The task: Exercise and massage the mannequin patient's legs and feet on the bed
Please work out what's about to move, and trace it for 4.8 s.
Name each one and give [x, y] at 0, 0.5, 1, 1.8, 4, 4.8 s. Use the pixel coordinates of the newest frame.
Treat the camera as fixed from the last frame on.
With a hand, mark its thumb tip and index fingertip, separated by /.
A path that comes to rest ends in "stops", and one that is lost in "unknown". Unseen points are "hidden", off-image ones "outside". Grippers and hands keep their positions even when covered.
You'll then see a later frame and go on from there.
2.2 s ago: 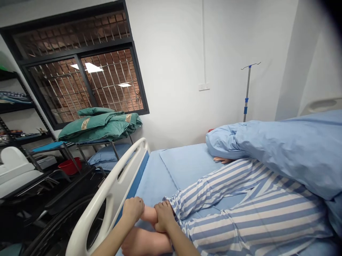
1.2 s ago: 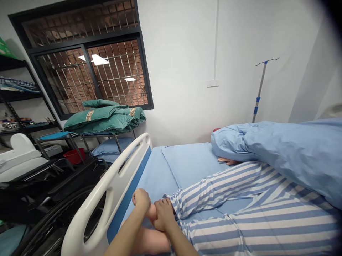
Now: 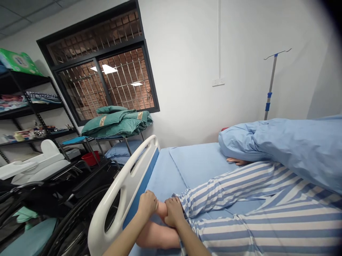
left hand: [156, 198]/[152, 199] [147, 218]/[151, 205] [151, 215]/[149, 220] [152, 210]/[151, 214] [160, 250]/[159, 246] outside/[155, 248]

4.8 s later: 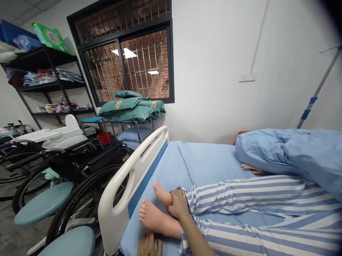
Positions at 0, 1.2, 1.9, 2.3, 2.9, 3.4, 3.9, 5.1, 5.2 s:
left hand: [154, 239]/[155, 232] [154, 239]/[153, 230] [154, 239]/[153, 231] [154, 239]/[154, 231] [154, 239]/[154, 232] [154, 238]/[154, 232] [163, 241]/[169, 245] [161, 185]/[158, 184] [161, 186]/[158, 185]

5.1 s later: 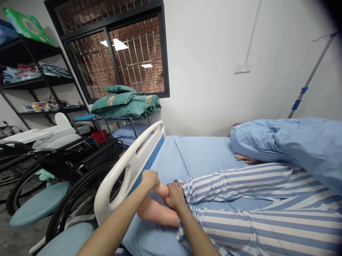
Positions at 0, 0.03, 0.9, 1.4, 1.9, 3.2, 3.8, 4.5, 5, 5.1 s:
left hand: [158, 179]/[155, 178] [158, 180]/[155, 179] [157, 183]/[155, 183] [156, 178]/[155, 178] [161, 178]/[154, 179] [144, 198]/[141, 196] [153, 192]/[149, 193] [144, 194]/[143, 194] [146, 191]/[143, 194] [147, 191]/[143, 194]

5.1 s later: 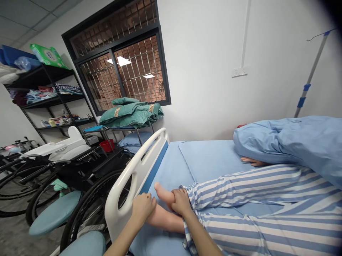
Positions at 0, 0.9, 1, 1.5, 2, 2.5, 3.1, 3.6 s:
left hand: [152, 197]/[149, 200] [153, 197]/[150, 200] [153, 197]/[150, 200] [154, 198]/[150, 200] [154, 198]/[151, 200] [156, 198]/[152, 203] [153, 200]/[151, 201] [139, 248]/[141, 232]

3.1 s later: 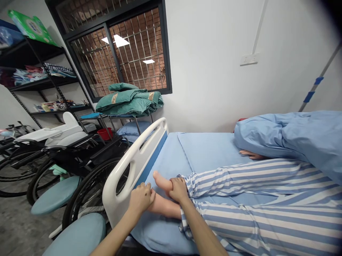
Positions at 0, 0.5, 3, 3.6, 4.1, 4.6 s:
left hand: [151, 188]/[149, 189] [137, 231]/[138, 217] outside outside outside [154, 180]/[154, 172]

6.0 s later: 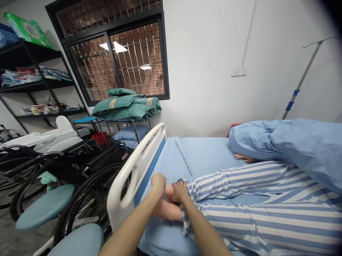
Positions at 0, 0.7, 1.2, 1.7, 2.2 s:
left hand: [160, 183]/[161, 184] [165, 180]/[164, 181] [154, 193]/[154, 185] unknown
right hand: [173, 199]/[173, 188] [173, 199]/[173, 188] [170, 200]/[172, 189] [172, 226]/[173, 207] [170, 226]/[173, 205]

